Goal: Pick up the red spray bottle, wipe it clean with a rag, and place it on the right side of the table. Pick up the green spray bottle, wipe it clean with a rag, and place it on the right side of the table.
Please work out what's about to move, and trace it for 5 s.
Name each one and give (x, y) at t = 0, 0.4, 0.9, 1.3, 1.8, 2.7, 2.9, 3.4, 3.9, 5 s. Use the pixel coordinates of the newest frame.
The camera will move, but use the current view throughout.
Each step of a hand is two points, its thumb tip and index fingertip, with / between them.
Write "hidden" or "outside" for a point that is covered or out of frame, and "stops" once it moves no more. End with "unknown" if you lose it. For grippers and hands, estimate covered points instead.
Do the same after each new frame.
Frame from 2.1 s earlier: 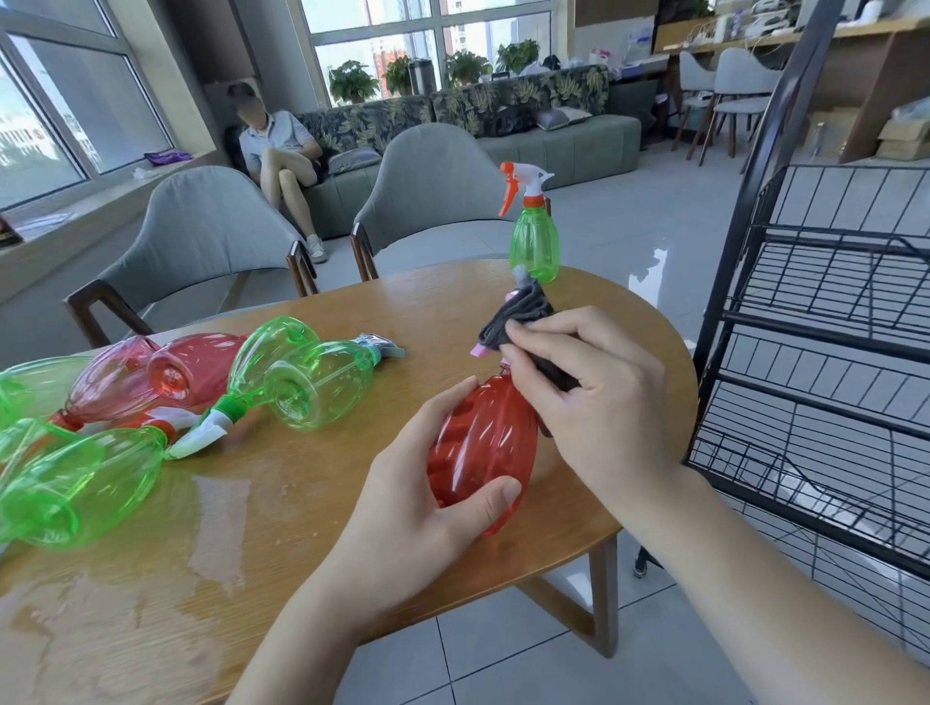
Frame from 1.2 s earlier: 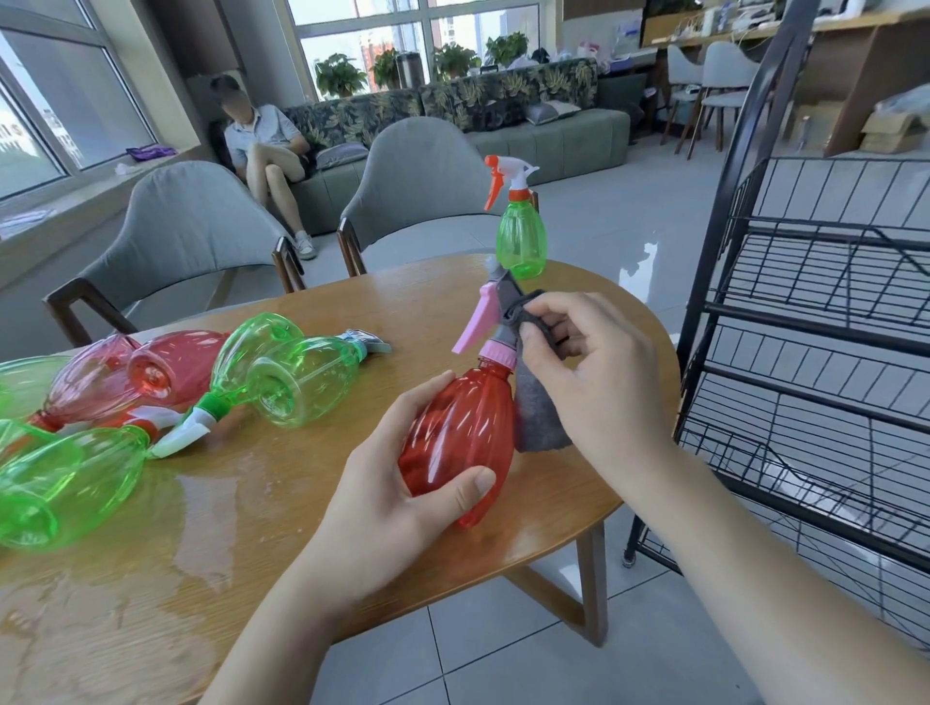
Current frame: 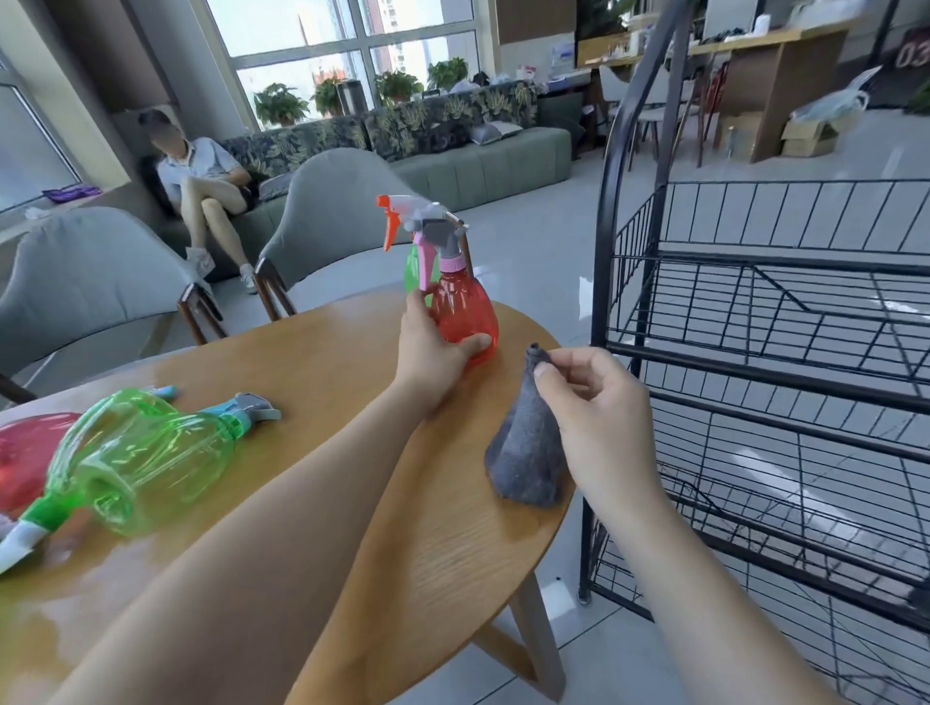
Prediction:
red spray bottle with pink trigger: (461, 298) (471, 279) stops
dark grey rag: (527, 436) (533, 431) (402, 509) (311, 569) (339, 561) (320, 592) (316, 599) (315, 595) (316, 585) (354, 568)
green spray bottle with blue trigger: (171, 458) (171, 458) (171, 458) (180, 466) (165, 476) (55, 598) (107, 560) (144, 538) (164, 531) (282, 547)
left hand: (490, 342)/(440, 297) (500, 313)/(431, 272) (277, 432)/(244, 372) (195, 501)/(188, 411) (209, 532)/(136, 427) (121, 645)/outside (113, 614)/(22, 509) (190, 601)/(71, 479) (223, 598)/(78, 473) (317, 626)/(263, 500)
right hand: (542, 363)/(542, 360) (549, 361)/(549, 356) (396, 428)/(393, 428) (296, 486)/(287, 482) (333, 476)/(327, 472) (299, 507)/(291, 506) (290, 514)/(283, 513) (297, 509)/(288, 509) (299, 502)/(290, 503) (312, 483)/(282, 462)

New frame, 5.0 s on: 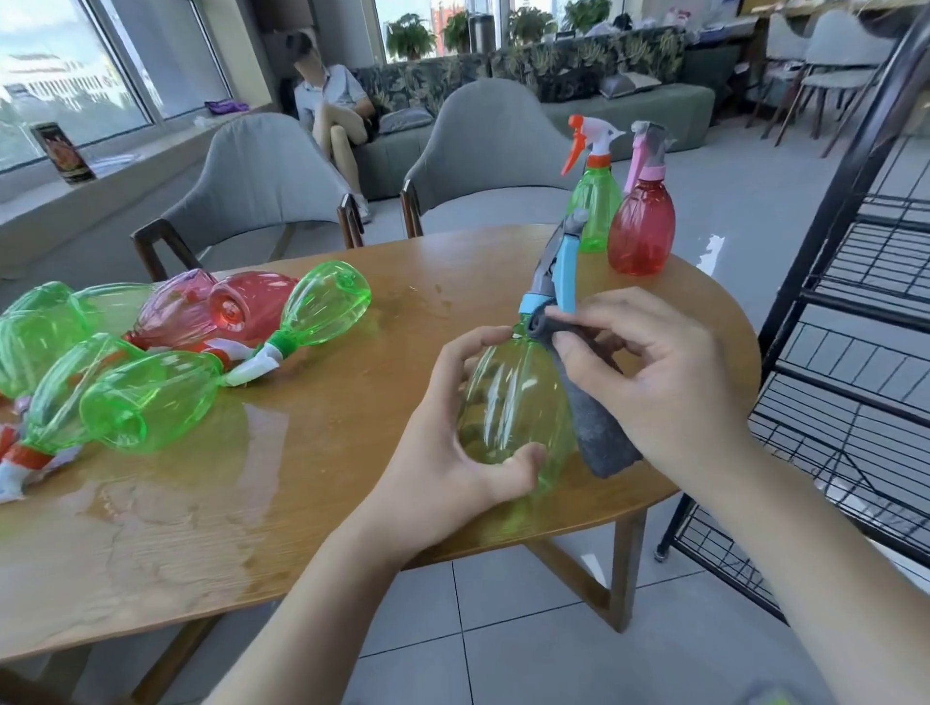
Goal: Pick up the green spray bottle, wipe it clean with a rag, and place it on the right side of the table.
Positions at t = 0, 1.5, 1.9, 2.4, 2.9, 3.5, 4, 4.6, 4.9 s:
dark grey rag: (593, 407) (546, 439) (517, 449) (551, 413) (550, 424) (534, 432) (510, 445) (498, 450) (542, 415)
green spray bottle with blue trigger: (519, 385) (483, 375) (476, 373) (488, 385) (483, 386) (472, 381) (469, 372) (466, 371) (475, 391)
left hand: (533, 454)/(509, 345) (473, 390)/(467, 331) (464, 380)/(462, 329) (465, 410)/(465, 343) (463, 401)/(482, 341) (470, 382)/(470, 332) (467, 369)/(463, 326) (453, 370)/(457, 328) (471, 394)/(472, 342)
right hand: (560, 336)/(549, 309) (524, 408)/(516, 388) (511, 444)/(502, 430) (532, 368)/(519, 348) (540, 381)/(526, 355) (521, 390)/(508, 364) (497, 422)/(486, 399) (492, 438)/(486, 406) (523, 357)/(517, 326)

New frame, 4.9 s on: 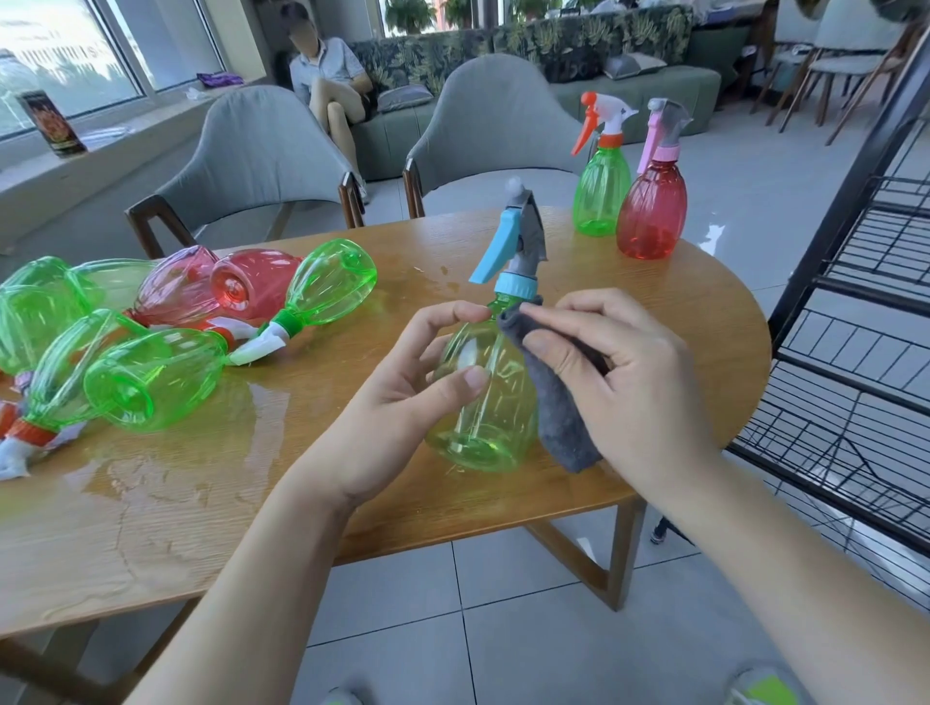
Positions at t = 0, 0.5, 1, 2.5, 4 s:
dark grey rag: (558, 395) (550, 403) (506, 418) (524, 409) (564, 422)
green spray bottle with blue trigger: (490, 371) (485, 366) (464, 349) (465, 365) (511, 349)
left hand: (486, 374)/(486, 321) (477, 363)/(488, 320) (485, 340)/(459, 303) (460, 365)/(466, 313) (508, 351)/(508, 300)
right hand: (540, 337)/(534, 304) (539, 353)/(530, 320) (497, 408)/(488, 384) (517, 370)/(507, 338) (554, 375)/(547, 350)

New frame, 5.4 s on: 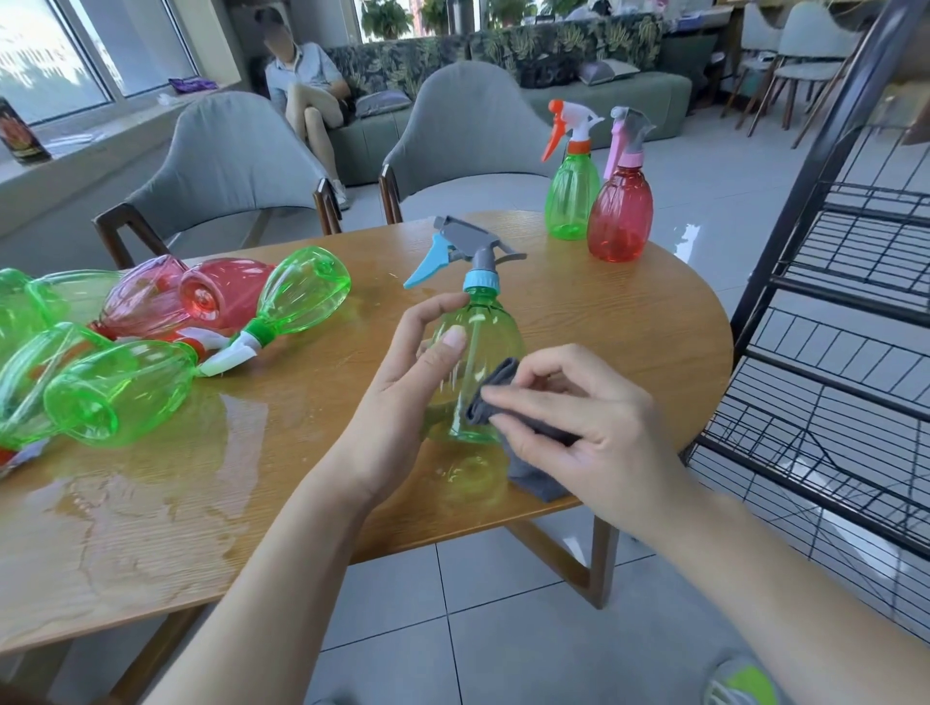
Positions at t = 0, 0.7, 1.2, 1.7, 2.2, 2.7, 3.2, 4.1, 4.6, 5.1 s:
dark grey rag: (529, 426) (530, 414) (530, 412) (519, 421) (487, 426) (491, 424) (541, 400) (512, 422) (479, 425) (523, 405)
green spray bottle with blue trigger: (474, 349) (475, 368) (471, 365) (460, 353) (456, 351) (454, 348) (473, 372) (462, 362) (446, 350) (455, 370)
left hand: (463, 336)/(472, 304) (467, 370)/(466, 316) (468, 358)/(461, 311) (452, 349)/(452, 305) (464, 346)/(448, 299) (437, 342)/(438, 304) (469, 373)/(464, 317) (451, 360)/(461, 313) (443, 345)/(435, 302) (448, 373)/(448, 320)
right hand: (507, 403)/(495, 381) (517, 363)/(507, 337) (525, 369)/(515, 341) (507, 398)/(500, 377) (479, 419)/(470, 402) (492, 421)/(482, 404) (527, 332)/(515, 308) (502, 378)/(494, 349) (486, 428)/(473, 414) (512, 351)/(506, 323)

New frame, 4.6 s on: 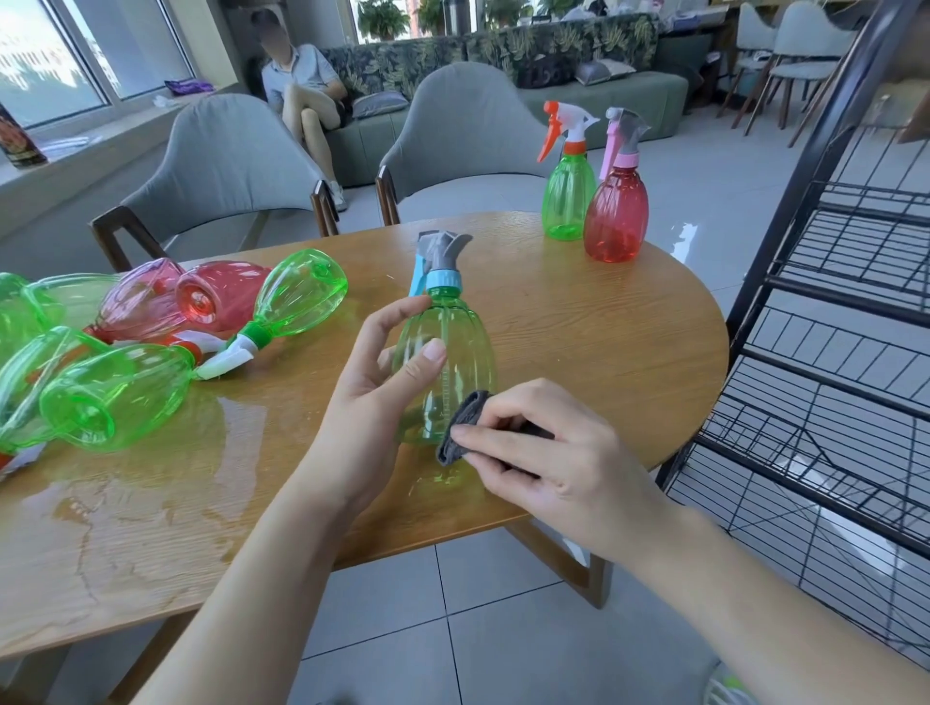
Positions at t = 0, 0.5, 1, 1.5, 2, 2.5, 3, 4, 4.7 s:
dark grey rag: (477, 426) (520, 406) (514, 407) (472, 422) (519, 402) (521, 405) (492, 426) (524, 401) (505, 431)
green spray bottle with blue trigger: (443, 352) (452, 372) (449, 367) (433, 350) (453, 374) (457, 371) (440, 354) (454, 377) (447, 365)
left hand: (440, 347)/(432, 304) (445, 374)/(444, 322) (433, 365)/(458, 326) (420, 337)/(423, 306) (440, 367)/(453, 328) (443, 357)/(469, 326) (441, 340)/(434, 307) (431, 367)/(450, 327) (446, 361)/(450, 321)
right hand: (483, 430)/(470, 415) (509, 352)/(502, 324) (508, 359)/(496, 332) (480, 426)/(466, 411) (514, 344)/(503, 317) (519, 354)/(511, 324) (483, 410)/(477, 393) (513, 338)/(502, 313) (499, 392)/(490, 363)

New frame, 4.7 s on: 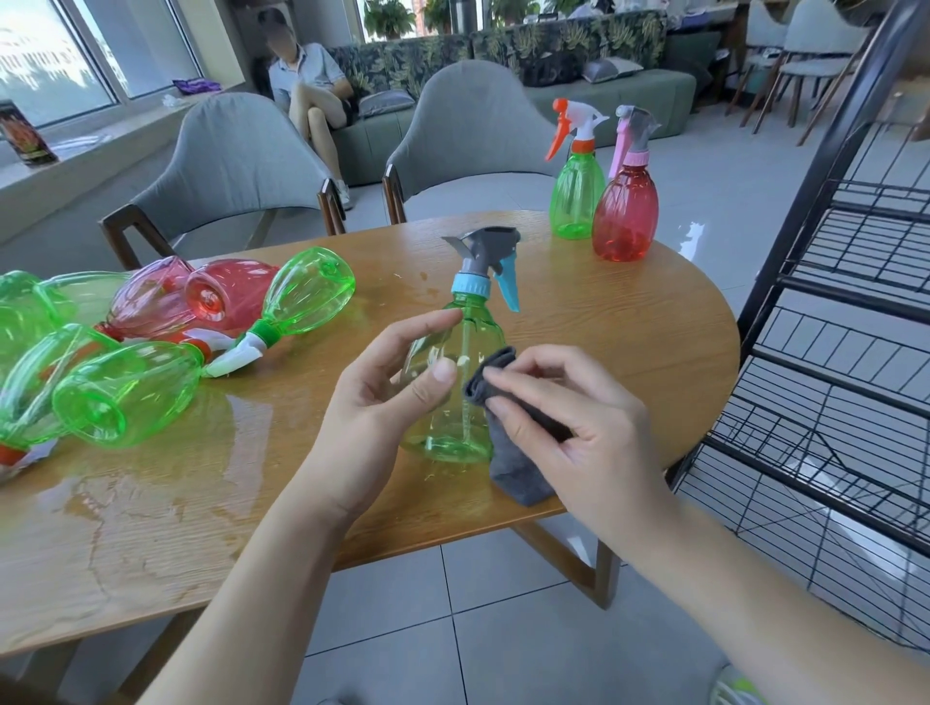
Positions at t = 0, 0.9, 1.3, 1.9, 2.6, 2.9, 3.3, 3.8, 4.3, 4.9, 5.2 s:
dark grey rag: (516, 432) (472, 426) (495, 441) (524, 423) (501, 436) (476, 426) (516, 423) (524, 418) (518, 423) (487, 424) (470, 423)
left hand: (457, 361)/(461, 321) (455, 346)/(462, 316) (436, 344)/(440, 310) (449, 369)/(473, 331) (455, 362)/(452, 319) (460, 345)/(447, 310) (459, 374)/(461, 325) (454, 365)/(476, 331) (457, 361)/(468, 324) (453, 359)/(447, 317) (436, 357)/(439, 316)
right hand: (509, 393)/(501, 363) (477, 421)/(465, 406) (487, 418)/(478, 400) (523, 377)/(515, 349) (490, 412)/(483, 389) (483, 428)/(469, 413) (511, 370)/(502, 345) (528, 370)/(520, 341) (516, 382)/(510, 358) (485, 423)/(478, 405) (475, 428)/(465, 412)

